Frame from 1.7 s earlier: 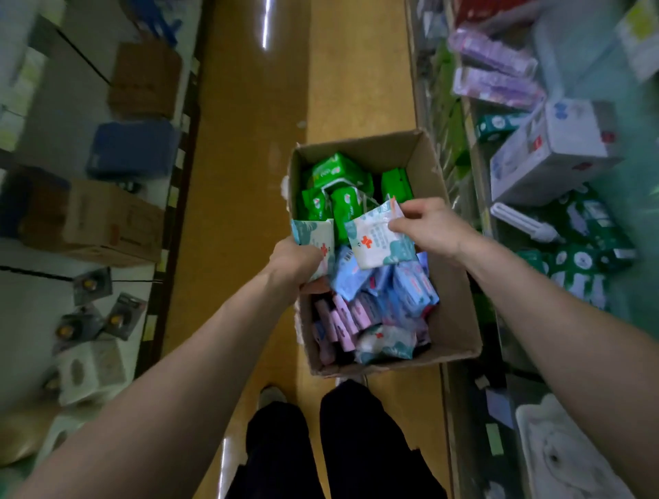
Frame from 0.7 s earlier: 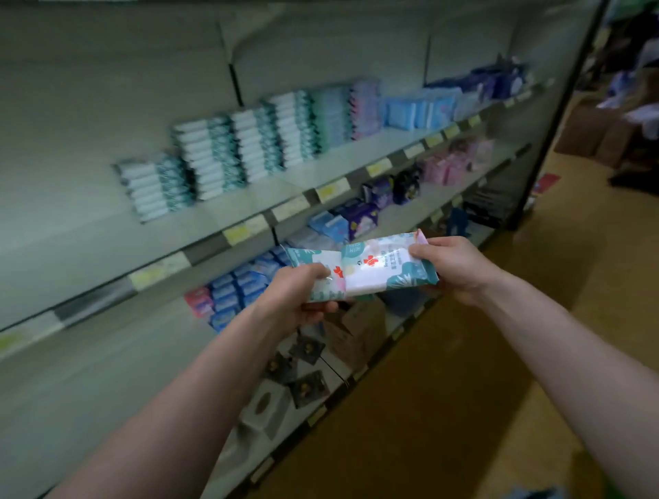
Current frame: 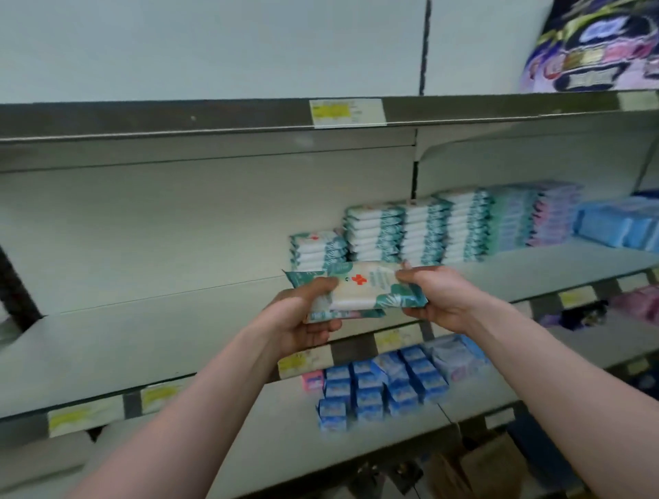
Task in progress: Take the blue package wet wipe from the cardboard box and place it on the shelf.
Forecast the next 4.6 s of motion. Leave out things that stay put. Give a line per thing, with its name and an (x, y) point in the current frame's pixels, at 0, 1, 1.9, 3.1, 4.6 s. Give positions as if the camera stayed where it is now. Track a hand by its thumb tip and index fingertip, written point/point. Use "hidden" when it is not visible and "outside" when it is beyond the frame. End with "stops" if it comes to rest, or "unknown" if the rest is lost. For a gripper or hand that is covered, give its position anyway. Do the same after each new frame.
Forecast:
white and teal wet wipe pack: (375, 286) (310, 226) (316, 234) (319, 239) (319, 239)
white and teal wet wipe pack: (327, 298) (312, 228) (294, 211) (317, 208) (323, 219)
left hand: (342, 284)/(341, 298) (299, 223)/(308, 232) (277, 216)/(285, 219) (303, 217)/(305, 217) (310, 237)/(299, 218)
right hand: (394, 277)/(393, 279) (333, 222)/(325, 221) (326, 220)/(329, 221) (322, 220)/(320, 207) (339, 228)/(330, 226)

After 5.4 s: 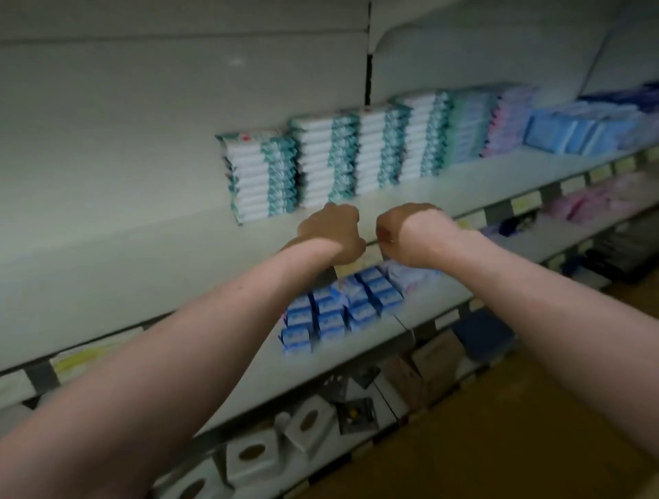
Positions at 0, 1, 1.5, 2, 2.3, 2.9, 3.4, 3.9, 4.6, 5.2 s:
white and teal wet wipe pack: hidden outside outside outside outside outside outside outside outside (473, 222)
white and teal wet wipe pack: hidden hidden hidden hidden hidden outside outside outside outside (640, 327)
left hand: (359, 235)/(352, 218) outside outside outside outside outside outside outside outside (466, 248)/(456, 264)
right hand: (381, 234)/(383, 232) outside unknown

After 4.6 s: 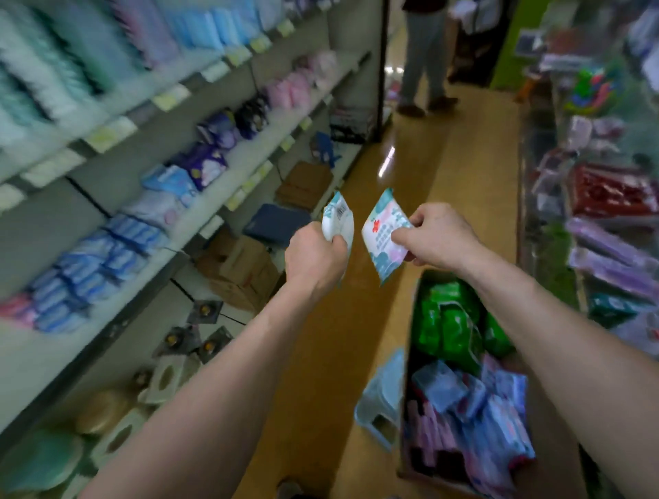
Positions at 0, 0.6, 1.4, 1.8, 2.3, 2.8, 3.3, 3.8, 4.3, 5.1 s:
white and teal wet wipe pack: (338, 224) outside outside outside outside outside outside outside outside outside
white and teal wet wipe pack: (386, 235) outside outside outside outside outside outside stops
left hand: (339, 233)/(329, 227) outside outside outside outside outside outside outside outside outside
right hand: (392, 230)/(401, 231) (6, 125)/(33, 133) outside outside outside outside outside outside outside outside

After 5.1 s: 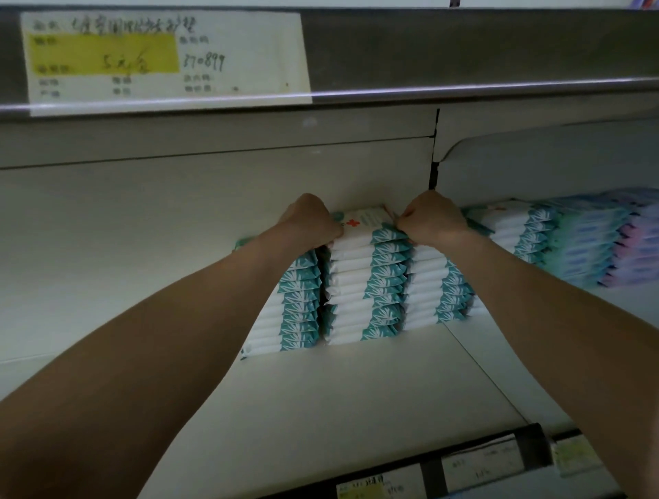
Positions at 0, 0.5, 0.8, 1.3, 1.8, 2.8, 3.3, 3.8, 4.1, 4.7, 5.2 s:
white and teal wet wipe pack: (368, 225) (356, 234) (357, 233) (366, 228) stops
left hand: (336, 233)/(330, 238) (346, 246)/(349, 220) (345, 246)/(345, 217) (374, 302)/(367, 274) (406, 427)/(407, 375) unknown
right hand: (400, 218)/(416, 231) (368, 248)/(355, 223) (374, 248)/(357, 218) (405, 304)/(391, 280) (431, 440)/(427, 394) unknown

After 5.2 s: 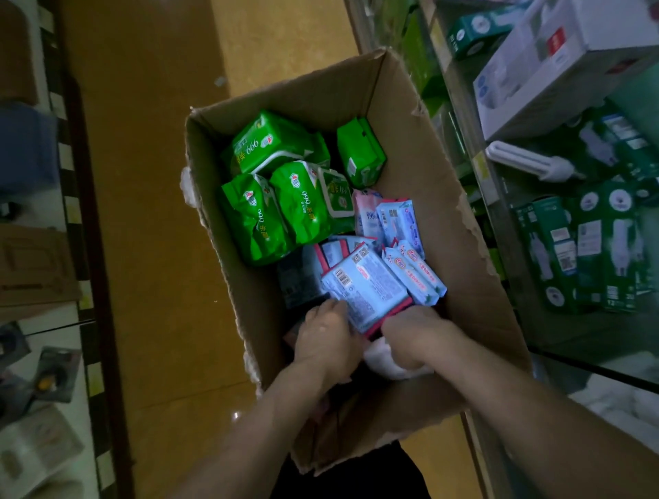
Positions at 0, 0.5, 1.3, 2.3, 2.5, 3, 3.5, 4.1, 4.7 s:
white and teal wet wipe pack: (391, 360) (360, 264) (307, 270) (292, 292) (232, 303) hidden hidden hidden hidden
blue wet wipe pack with pink edge: (364, 287) (357, 277) (347, 261) (375, 238) (336, 234) hidden hidden hidden hidden
left hand: (357, 325)/(350, 316) (331, 261)/(339, 274) (306, 270)/(297, 266) (303, 276)/(288, 270) (248, 281)/(243, 282) unknown
right hand: (393, 348)/(393, 345) (363, 233)/(377, 264) (364, 271)/(382, 249) (378, 249)/(383, 237) (333, 240)/(350, 233) unknown

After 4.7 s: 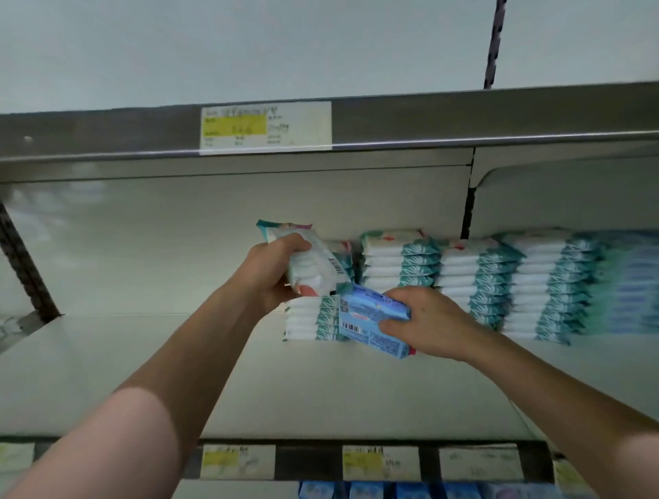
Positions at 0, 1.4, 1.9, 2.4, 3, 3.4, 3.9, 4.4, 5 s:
white and teal wet wipe pack: (306, 260) (469, 236) (445, 211) (456, 229) (463, 241) stops
blue wet wipe pack with pink edge: (375, 321) (517, 294) (456, 258) (448, 282) (419, 286) (422, 285) (422, 278) (348, 268) (227, 303)
left hand: (309, 252)/(311, 248) (452, 247)/(464, 223) (414, 213)/(426, 225) (421, 212)/(423, 232) (390, 223)/(391, 234) (392, 222)/(395, 230) (388, 219)/(393, 228) (324, 244)/(337, 268) (213, 295)/(220, 299)
right hand: (380, 320)/(386, 320) (511, 285)/(510, 268) (464, 256)/(467, 242) (473, 235)/(465, 222) (502, 243)/(493, 234) (466, 248)/(465, 231) (466, 231)/(461, 216) (361, 269)/(351, 250) (237, 308)/(226, 303)

